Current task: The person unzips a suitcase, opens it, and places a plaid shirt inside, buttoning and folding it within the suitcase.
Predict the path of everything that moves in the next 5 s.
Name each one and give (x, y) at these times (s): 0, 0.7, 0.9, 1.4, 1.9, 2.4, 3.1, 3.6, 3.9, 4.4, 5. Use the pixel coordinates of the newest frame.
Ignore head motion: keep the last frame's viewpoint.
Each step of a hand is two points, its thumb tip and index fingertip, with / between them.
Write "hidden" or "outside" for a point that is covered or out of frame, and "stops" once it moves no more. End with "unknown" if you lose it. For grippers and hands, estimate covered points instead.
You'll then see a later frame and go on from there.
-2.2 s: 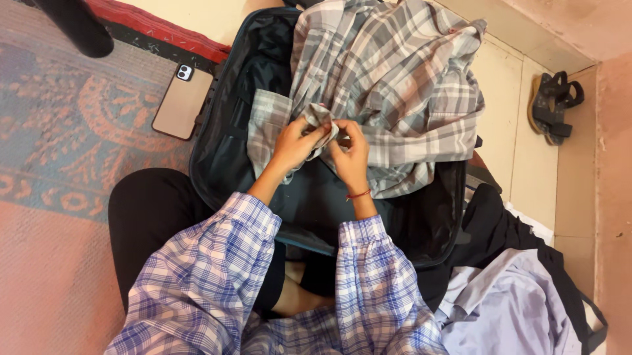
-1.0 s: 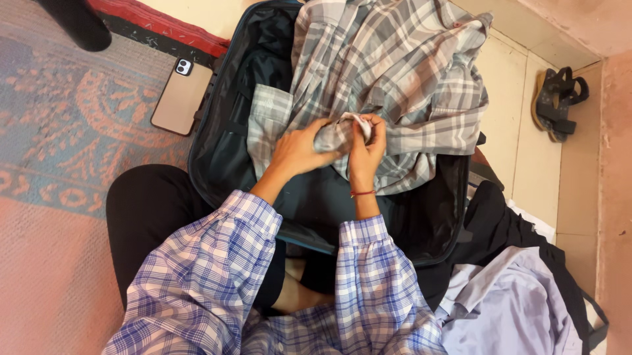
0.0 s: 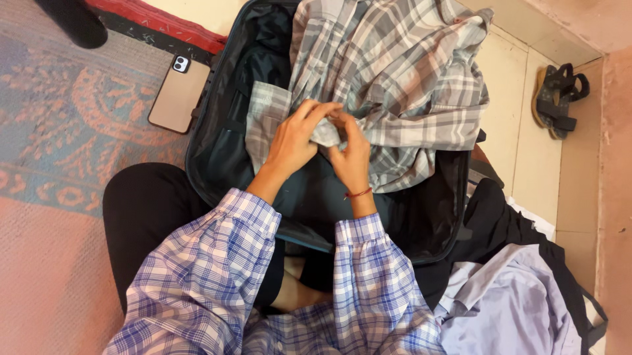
left hand: (315, 134)/(333, 103) (310, 123)/(322, 92) (327, 145)/(336, 105) (331, 154)/(347, 130) (355, 177)/(352, 160) (337, 141)/(330, 130) (324, 132)/(322, 126) (316, 115)/(317, 118) (316, 118)/(313, 115) (326, 125)/(314, 120) (334, 117)/(323, 113)
right hand: (332, 135)/(340, 113) (371, 120)/(368, 119) (373, 122)/(368, 118) (379, 132)/(371, 127) (356, 126)/(354, 130) (346, 122)/(352, 126) (329, 128)/(328, 119) (326, 129)/(325, 118) (327, 127)/(328, 118) (330, 126)/(327, 124) (333, 124)/(337, 121)

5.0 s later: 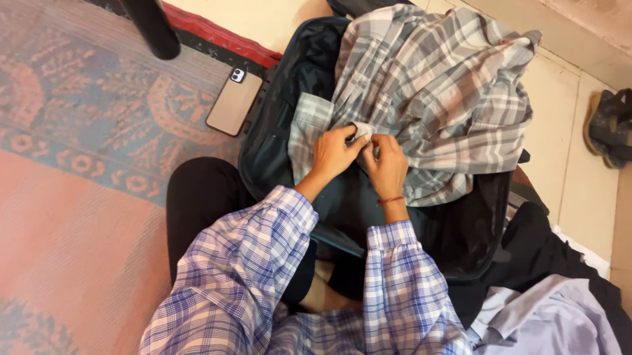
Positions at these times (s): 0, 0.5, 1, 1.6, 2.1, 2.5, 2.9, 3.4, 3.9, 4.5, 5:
grey plaid shirt: (423, 104) (429, 103) (423, 102) (422, 102) (421, 100) (421, 102) (421, 106) (424, 106) (415, 119) (412, 119) (410, 114)
left hand: (369, 137)/(359, 133) (358, 121)/(355, 124) (365, 134)/(362, 133) (371, 140)/(365, 131) (369, 140)/(361, 136) (373, 140)/(367, 134) (373, 142)/(365, 138) (370, 144)/(366, 143) (380, 141)/(375, 135) (385, 148)/(380, 136) (380, 143)/(379, 136)
right hand: (368, 143)/(372, 141) (368, 137)/(370, 151) (372, 139)/(373, 141) (373, 139)/(409, 132) (376, 137)/(404, 134) (381, 137)/(403, 137) (381, 141)/(402, 140) (380, 141)/(399, 141) (387, 136)/(404, 133) (391, 139)/(404, 144) (392, 140)/(401, 143)

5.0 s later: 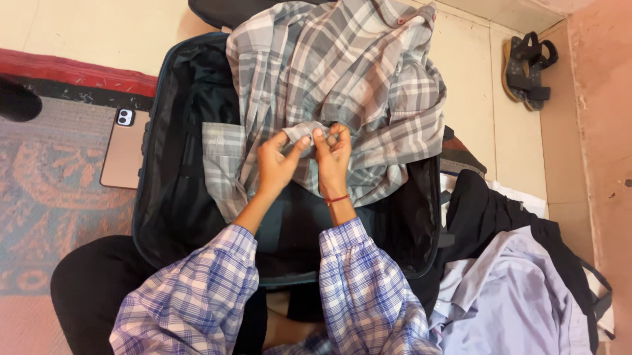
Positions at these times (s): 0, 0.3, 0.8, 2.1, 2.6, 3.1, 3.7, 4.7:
grey plaid shirt: (329, 101) (329, 96) (329, 95) (331, 96) (335, 89) (331, 91) (332, 94) (348, 87)
left hand: (306, 138)/(304, 131) (299, 129)/(302, 128) (303, 136)/(304, 133) (314, 140)/(309, 129) (260, 108)/(255, 119) (271, 119)/(296, 111) (272, 124)/(298, 117) (175, 98)/(176, 88)
right hand: (318, 131)/(329, 132) (306, 139)/(321, 132) (312, 147)/(334, 138) (324, 135)/(327, 123) (389, 139)/(395, 130) (329, 143)/(332, 125) (315, 143)/(317, 134) (431, 167)/(436, 158)

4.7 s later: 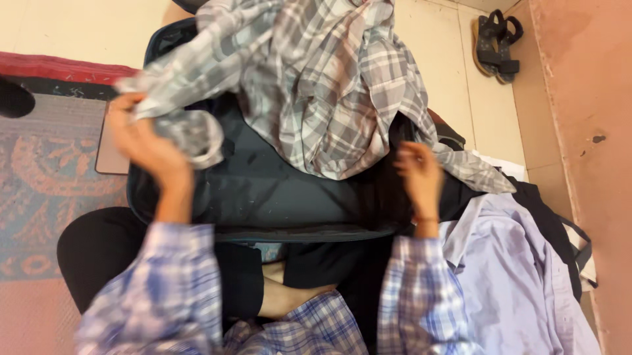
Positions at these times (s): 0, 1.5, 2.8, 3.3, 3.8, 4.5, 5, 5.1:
grey plaid shirt: (316, 84) (364, 140) (301, 185) (310, 267) (310, 258) (267, 236) (341, 209) (319, 196)
left hand: (140, 108)/(140, 98) (335, 102)/(341, 73) (266, 193)/(273, 130) (190, 199)/(201, 175) (295, 178)/(286, 179) (35, 178)/outside (214, 118)/(216, 97) (166, 70)/(174, 49)
right hand: (408, 156)/(412, 146) (333, 152)/(335, 110) (455, 243)/(464, 236) (477, 240)/(483, 228) (321, 241)/(332, 223) (383, 197)/(383, 179) (532, 179)/(537, 182) (449, 214)/(469, 195)

